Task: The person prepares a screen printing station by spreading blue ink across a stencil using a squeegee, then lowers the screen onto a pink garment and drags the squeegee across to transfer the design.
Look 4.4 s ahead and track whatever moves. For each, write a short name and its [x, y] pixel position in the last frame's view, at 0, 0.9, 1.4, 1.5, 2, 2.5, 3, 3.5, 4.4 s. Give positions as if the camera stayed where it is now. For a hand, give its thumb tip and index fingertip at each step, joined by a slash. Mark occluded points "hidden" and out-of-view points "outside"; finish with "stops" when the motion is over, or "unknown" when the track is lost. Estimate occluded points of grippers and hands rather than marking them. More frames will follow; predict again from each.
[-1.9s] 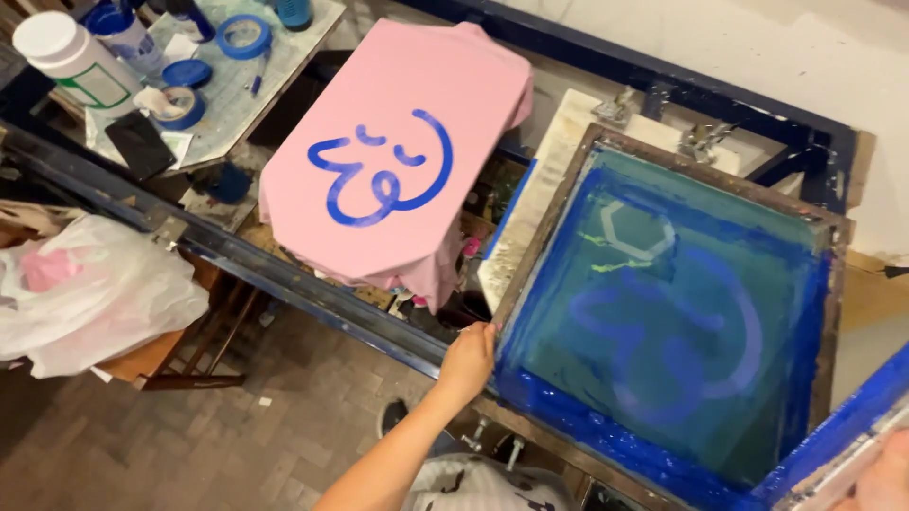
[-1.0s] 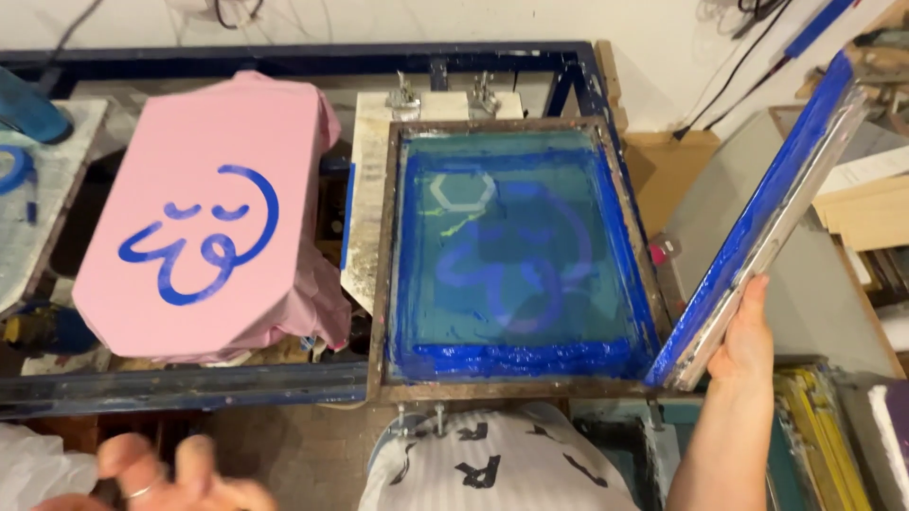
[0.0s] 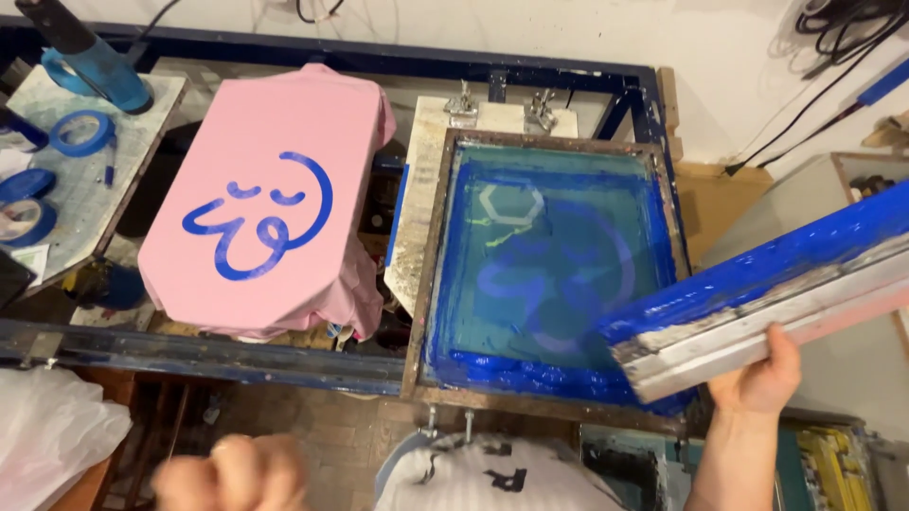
metal squeegee with blue-inked blade: [774, 295] [586, 341] [577, 363] [577, 363] [574, 334] [575, 206] [579, 174] [634, 213] [601, 256]
screen printing frame with stencil: [551, 273] [551, 273] [551, 273] [551, 273] [564, 264] [557, 274] [560, 270] [568, 259] [568, 259]
right hand: [769, 328]/[764, 285] [605, 371]/[625, 324] [582, 385]/[607, 368] [579, 388]/[603, 370] [578, 350]/[589, 328] [578, 219]/[588, 199] [587, 185]/[596, 163] [641, 220]/[660, 203] [653, 279]/[645, 276]

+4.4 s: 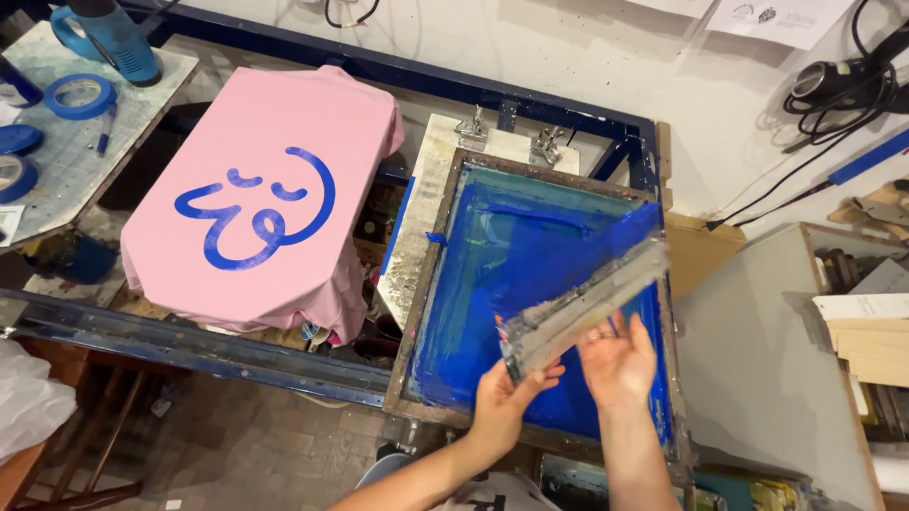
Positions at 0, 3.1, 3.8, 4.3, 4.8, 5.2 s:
metal squeegee with blue-inked blade: [582, 291] [698, 295] [666, 308] [672, 306] [697, 300] [718, 295]
ink-covered palette knife: hidden [183, 260] [468, 273] [425, 269] stops
left hand: [540, 373]/[546, 349] [118, 313]/[135, 282] [448, 321]/[450, 289] [417, 313]/[412, 290] [421, 298]/[419, 288] [421, 300]/[421, 288]
right hand: [628, 319]/[620, 315] [702, 308]/[685, 306] [679, 303]/[653, 300] [688, 292]/[656, 306] unknown

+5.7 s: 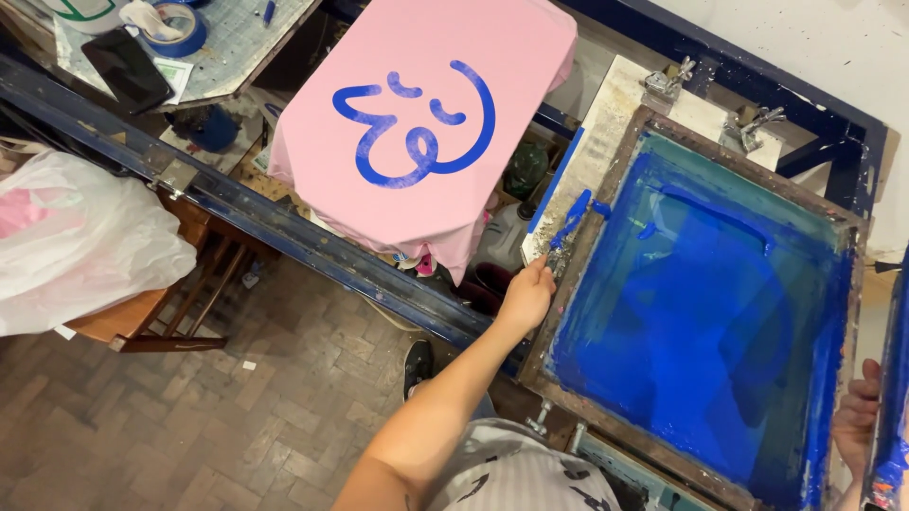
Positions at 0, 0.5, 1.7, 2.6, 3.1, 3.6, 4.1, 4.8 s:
metal squeegee with blue-inked blade: [899, 383] [897, 379] [886, 394] [849, 394] [825, 382] [810, 382] [812, 386] [817, 387]
ink-covered palette knife: [560, 237] [562, 237] [569, 240] [597, 264] [591, 264] [568, 253] [566, 254] [594, 263]
left hand: [545, 268]/[543, 252] [544, 266]/[544, 251] [544, 295]/[551, 250] [567, 313]/[584, 269] [553, 313]/[574, 266] [536, 300]/[557, 257] [544, 302]/[556, 262] [561, 314]/[582, 271]
right hand: [875, 373]/[865, 356] [908, 386]/[863, 361] outside/[854, 375] [881, 386]/[827, 380] [856, 375]/[800, 379] [841, 376]/[799, 376] [841, 379]/[797, 379] [842, 382]/[790, 373]

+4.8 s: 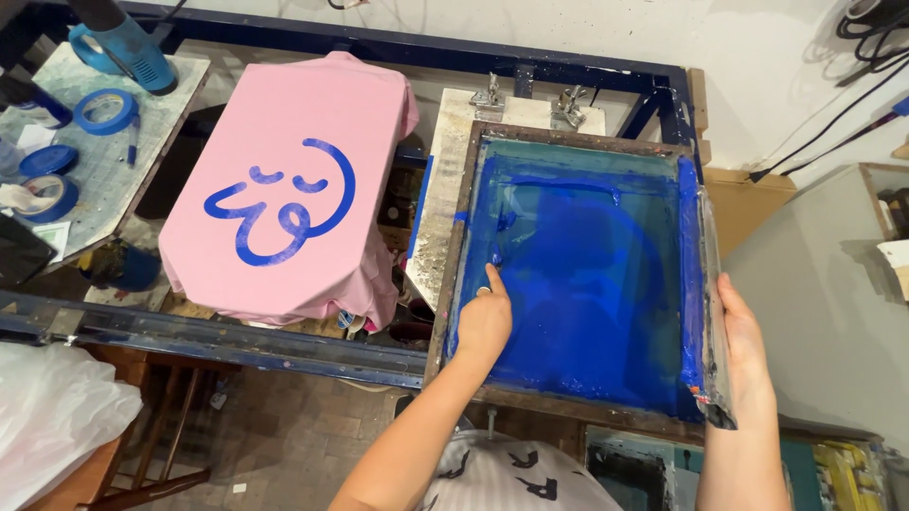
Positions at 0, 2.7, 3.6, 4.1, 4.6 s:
metal squeegee with blue-inked blade: [702, 288] [765, 286] [776, 308] [801, 310] [566, 296]
screen printing frame with stencil: [575, 270] [575, 270] [597, 301] [600, 272] [403, 169]
left hand: [487, 311]/[490, 266] [99, 233]/[96, 209] [458, 307]/[458, 317] [443, 277]/[453, 281] [209, 175]/[228, 180]
right hand: [717, 276]/[678, 286] [806, 280]/[750, 283] [801, 287]/[766, 309] [839, 294]/[780, 325] [600, 229]/[602, 237]

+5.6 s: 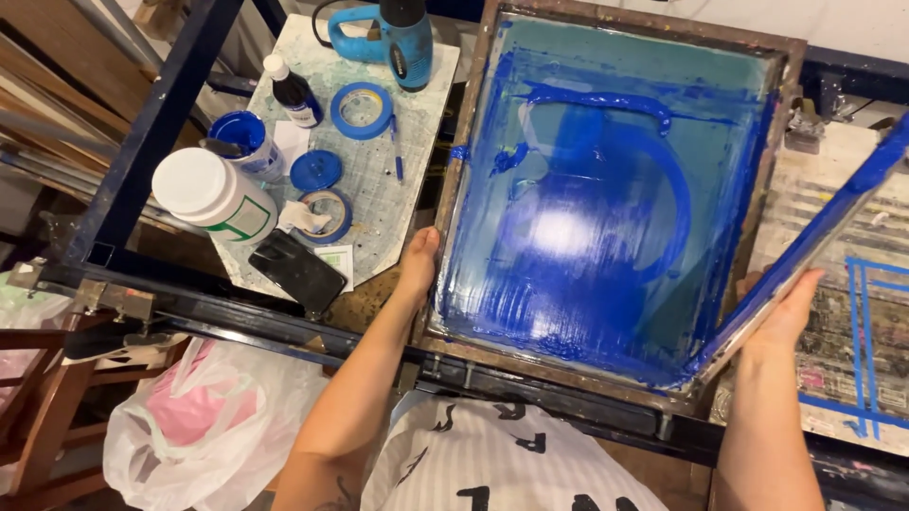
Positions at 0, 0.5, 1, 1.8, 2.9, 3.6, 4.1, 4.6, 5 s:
metal squeegee with blue-inked blade: [810, 248] [746, 257] [750, 245] [591, 86] [610, 113] [594, 201] [584, 292] [581, 332] [569, 285]
screen printing frame with stencil: [604, 199] [580, 225] [576, 214] stops
left hand: [432, 231]/[441, 232] [434, 237]/[445, 242] [474, 308]/[488, 305] [533, 370]/[530, 377] [540, 126]/[527, 108] [505, 193]/[493, 193] [487, 279]/[479, 282] [482, 321]/[472, 319] [501, 286]/[485, 266]
right hand: [824, 270]/[776, 281] [775, 269]/[740, 262] [774, 260]/[741, 252] [605, 105]/[630, 100] [605, 132]/[640, 122] [580, 218]/[630, 211] [579, 310]/[625, 305] [577, 350]/[627, 343] [572, 305]/[611, 301]

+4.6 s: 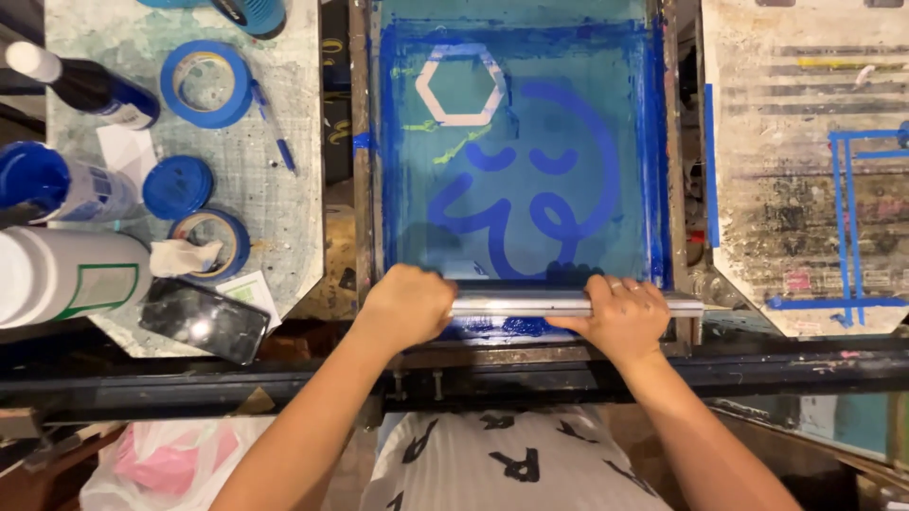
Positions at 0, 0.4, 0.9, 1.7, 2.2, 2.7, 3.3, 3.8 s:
metal squeegee with blue-inked blade: [547, 302] [525, 250] [537, 59] [519, 37] [537, 157] [527, 295] [542, 119] [518, 76]
left hand: [440, 316]/[429, 315] [450, 274]/[429, 248] [448, 81]/[428, 58] [477, 65]/[461, 49] [479, 166]/[466, 156] [463, 300]/[452, 295] [490, 141]/[471, 121] [468, 95]/[444, 86]
right hand: [547, 322]/[597, 301] [532, 274]/[574, 253] [535, 86]/[583, 54] [500, 58]/[542, 35] [510, 173]/[567, 155] [505, 309]/[560, 299] [516, 146]/[577, 116] [493, 96]/[546, 67]

